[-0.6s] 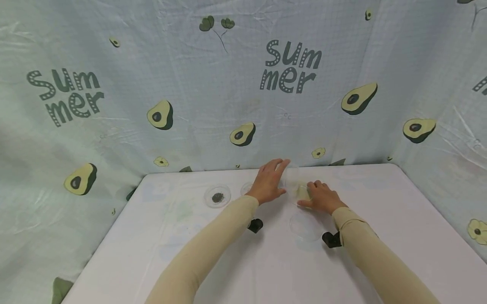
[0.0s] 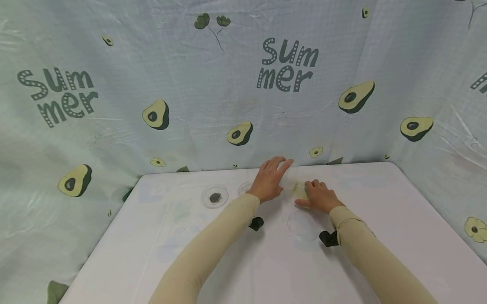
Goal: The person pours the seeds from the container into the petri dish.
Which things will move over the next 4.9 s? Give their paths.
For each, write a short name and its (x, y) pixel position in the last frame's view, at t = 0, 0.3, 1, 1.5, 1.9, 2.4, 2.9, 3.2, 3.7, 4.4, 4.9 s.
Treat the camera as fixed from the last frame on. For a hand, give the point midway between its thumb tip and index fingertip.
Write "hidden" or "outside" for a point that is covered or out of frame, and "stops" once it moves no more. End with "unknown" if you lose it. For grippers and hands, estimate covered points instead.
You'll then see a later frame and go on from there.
clear plastic container: (285, 176) (286, 175) (289, 177) (291, 176) (292, 176) (294, 176) (290, 175) (284, 174) (274, 177) (254, 184) (246, 189)
left hand: (285, 175) (286, 176) (291, 177) (293, 177) (295, 174) (297, 174) (292, 174) (285, 174) (274, 175) (252, 183) (239, 188)
right hand: (297, 194) (297, 194) (298, 193) (298, 193) (298, 192) (298, 192) (297, 191) (298, 188) (299, 191) (297, 200) (300, 210)

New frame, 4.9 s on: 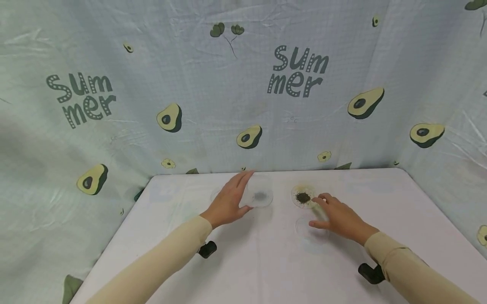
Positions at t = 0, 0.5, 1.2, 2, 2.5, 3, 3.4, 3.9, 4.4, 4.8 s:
clear plastic container: (256, 191) (238, 197) (222, 202) (204, 209) (196, 210) stops
clear petri dish lid: (311, 230) (311, 230) (311, 228) (309, 221) (310, 213) (308, 207) (307, 202) (305, 197) stops
left hand: (249, 189) (234, 196) (215, 201) (198, 205) (190, 208) stops
right hand: (309, 213) (304, 225) (305, 229) (301, 217) (303, 210) (303, 204) (301, 200) (300, 196) stops

